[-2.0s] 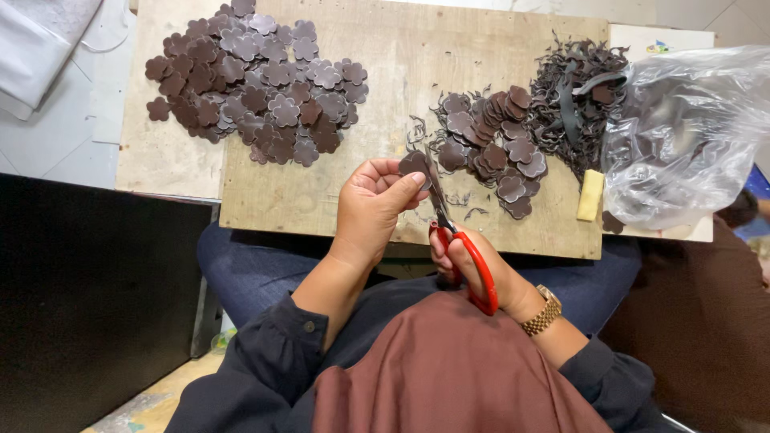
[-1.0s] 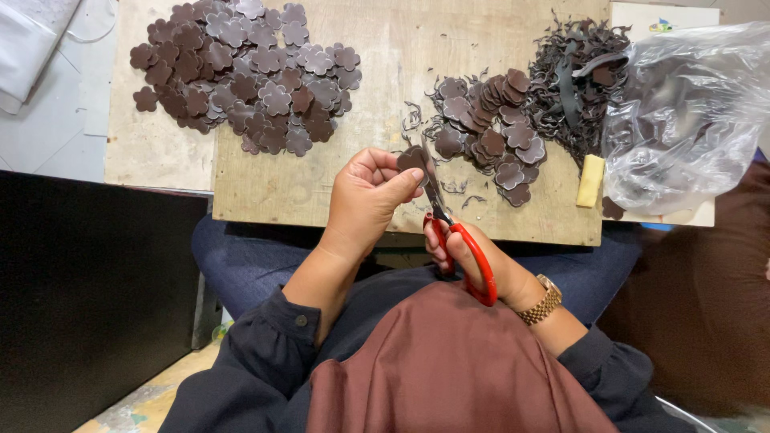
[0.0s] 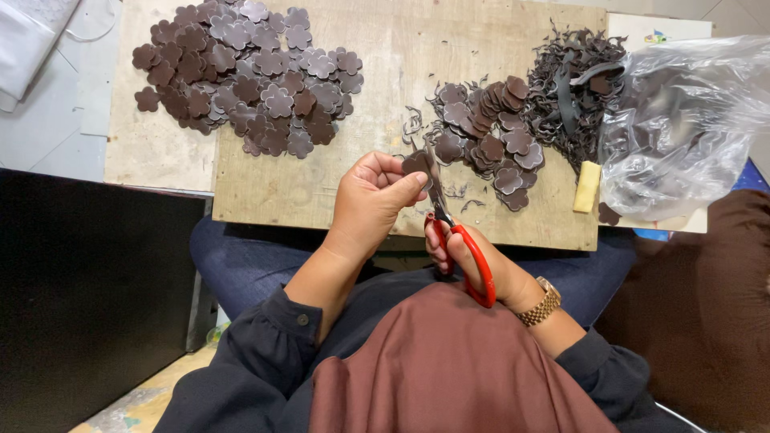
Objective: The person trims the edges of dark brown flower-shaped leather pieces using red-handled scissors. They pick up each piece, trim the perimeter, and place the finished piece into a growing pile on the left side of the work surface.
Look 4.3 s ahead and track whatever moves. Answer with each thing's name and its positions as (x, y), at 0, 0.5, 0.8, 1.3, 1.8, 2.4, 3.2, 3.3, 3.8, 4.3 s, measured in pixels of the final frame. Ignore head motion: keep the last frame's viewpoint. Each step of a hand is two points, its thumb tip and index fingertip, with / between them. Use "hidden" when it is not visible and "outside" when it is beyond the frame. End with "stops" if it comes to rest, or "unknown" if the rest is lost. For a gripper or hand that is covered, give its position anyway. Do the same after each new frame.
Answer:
brown leather flower piece: (416, 167) (417, 170) (415, 170) (419, 171) (420, 176) (426, 183) (431, 179) (431, 179) (428, 179) (421, 180)
left hand: (417, 177)/(406, 170) (419, 178)/(409, 176) (416, 178)/(407, 176) (420, 178)/(417, 179) (423, 182)/(423, 178) (427, 184)/(423, 187) (429, 180)/(424, 184) (430, 180)/(425, 184) (424, 178)/(419, 182) (415, 176)/(413, 179)
right hand: (451, 236)/(436, 250) (450, 239)/(431, 248) (448, 238)/(437, 249) (457, 240)/(427, 240) (458, 241)/(434, 244) (467, 244)/(425, 242) (460, 227)/(436, 245) (458, 227)/(440, 243) (458, 229)/(443, 248) (449, 225)/(445, 249)

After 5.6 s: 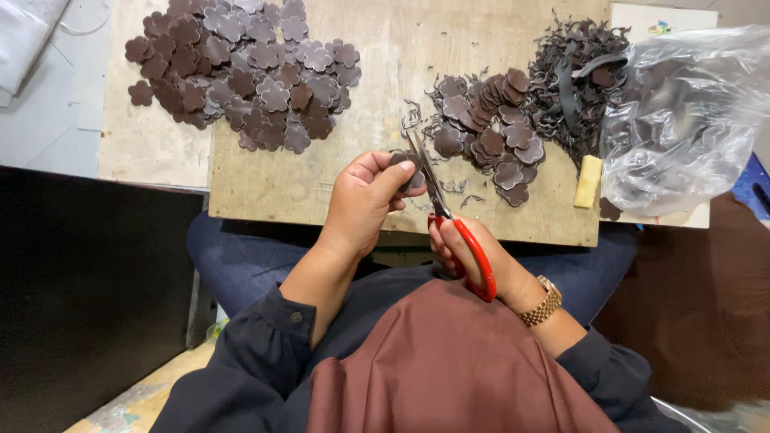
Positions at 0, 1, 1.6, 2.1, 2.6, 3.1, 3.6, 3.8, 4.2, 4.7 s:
left hand: (405, 166)/(403, 169) (407, 168)/(404, 170) (408, 171)/(408, 173) (409, 170)/(407, 180) stops
right hand: (444, 220)/(446, 249) (444, 222)/(442, 246) (443, 224)/(440, 248) (444, 229)/(431, 246) (441, 228)/(436, 248) (442, 228)/(444, 253) (438, 239)/(435, 251) (441, 240)/(433, 251) (439, 240)/(431, 248) (443, 233)/(425, 248)

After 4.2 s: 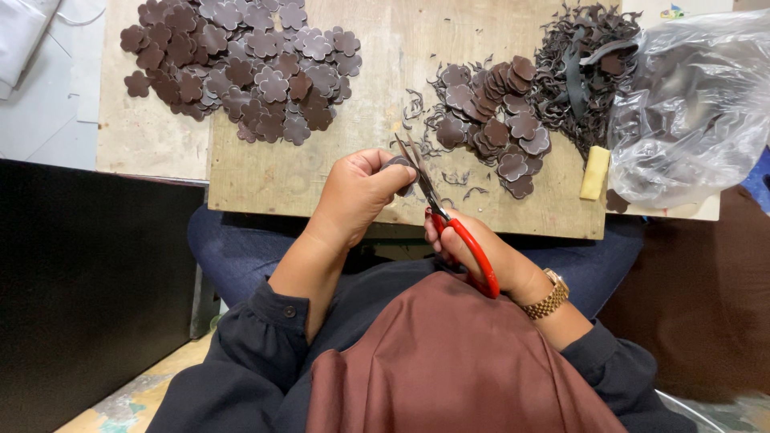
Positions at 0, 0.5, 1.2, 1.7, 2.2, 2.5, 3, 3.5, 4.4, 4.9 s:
brown leather flower piece: (402, 173) (407, 171) (407, 169) (404, 160) (404, 160) (402, 161) (397, 156) (404, 153) stops
left hand: (410, 169)/(404, 177) (412, 166)/(410, 175) (412, 162)/(413, 171) (411, 152)/(411, 161) (411, 153)/(413, 164) (408, 157)/(409, 166) (407, 163)/(411, 161) (413, 161)/(420, 162) (406, 157)/(412, 161) (401, 154)/(409, 159)
right hand: (442, 234)/(433, 241) (446, 227)/(427, 242) (442, 224)/(429, 238) (443, 223)/(426, 235) (448, 218)/(430, 240) (446, 223)/(439, 244) (437, 218)/(438, 238) (446, 217)/(436, 235) stops

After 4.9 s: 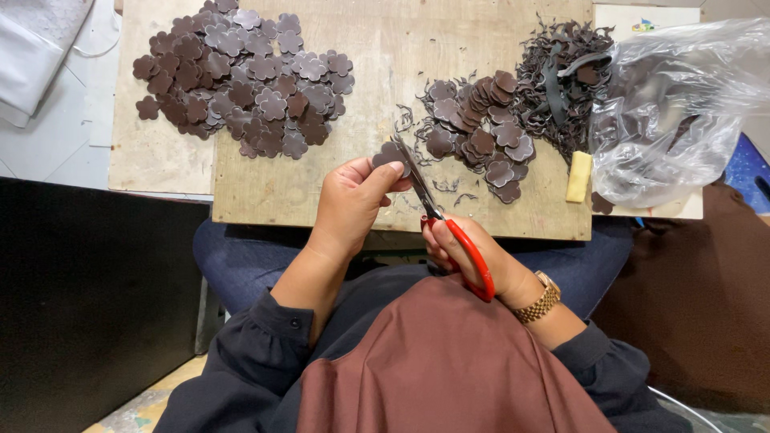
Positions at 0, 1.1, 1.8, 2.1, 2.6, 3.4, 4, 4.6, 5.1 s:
brown leather flower piece: (392, 160) (391, 171) (394, 172) (392, 176) (404, 178) (415, 180) (418, 176) (413, 173) (411, 174)
left hand: (394, 165)/(402, 170) (395, 177)/(402, 181) (398, 178)/(405, 184) (394, 174)/(390, 169) (407, 181)/(407, 178) (416, 183)/(410, 186) (421, 180)/(417, 183) (410, 171)/(411, 173) (407, 171)/(405, 178)
right hand: (436, 222)/(440, 250) (437, 229)/(434, 253) (439, 232)/(435, 253) (437, 233)/(435, 255) (444, 236)/(424, 250) (445, 223)/(428, 244) (444, 216)/(429, 241) (445, 216)/(438, 242) (443, 217)/(438, 244)

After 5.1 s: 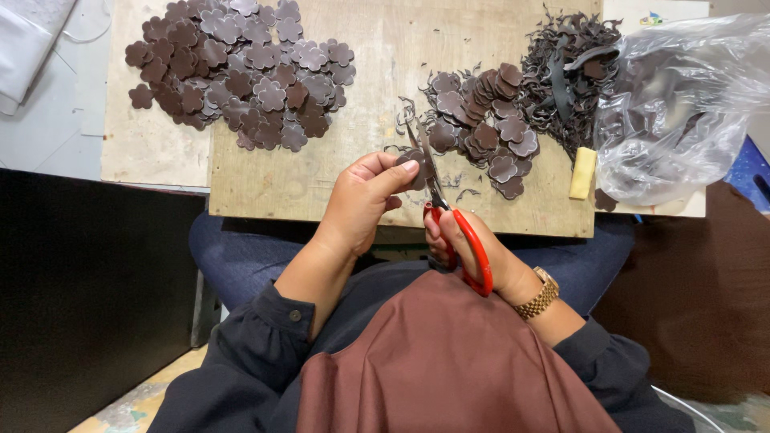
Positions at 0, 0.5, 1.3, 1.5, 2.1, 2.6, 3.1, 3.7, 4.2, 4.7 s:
brown leather flower piece: (413, 168) (409, 168) (399, 167) (396, 165) (396, 157) (395, 158) (391, 152) (398, 156) stops
left hand: (408, 165)/(406, 172) (401, 162)/(399, 169) (393, 157)/(393, 164) (391, 154)/(392, 162) (402, 161)/(406, 161) (400, 162)/(407, 162) (392, 155)/(396, 160) (401, 161)/(404, 166) (396, 159)/(399, 163) (402, 160)/(404, 167)

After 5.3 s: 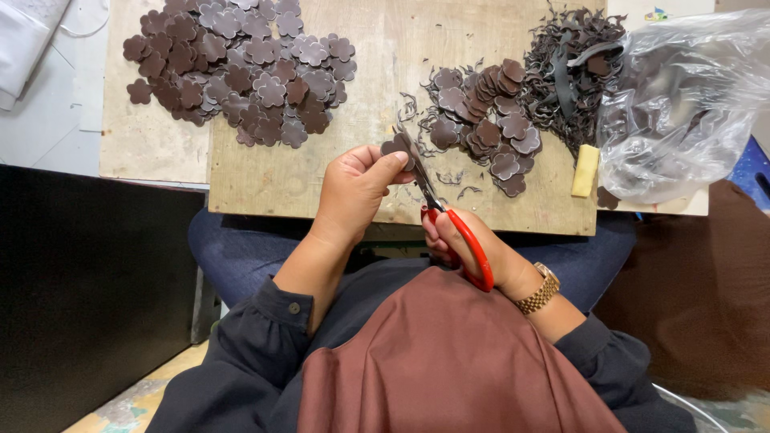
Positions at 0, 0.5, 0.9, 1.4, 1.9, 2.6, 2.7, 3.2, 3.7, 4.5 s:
brown leather flower piece: (398, 153) (399, 153) (400, 156) (408, 160) (411, 170) (419, 168) (419, 167) (416, 166) (411, 167) (391, 162)
left hand: (399, 157)/(401, 165) (403, 157)/(401, 161) (404, 161)/(402, 165) (408, 166)/(407, 165) (412, 170)/(411, 173) (417, 169)/(412, 174) (419, 168)/(414, 175) (413, 166)/(410, 171) (406, 165)/(406, 169) (386, 157)/(387, 159)

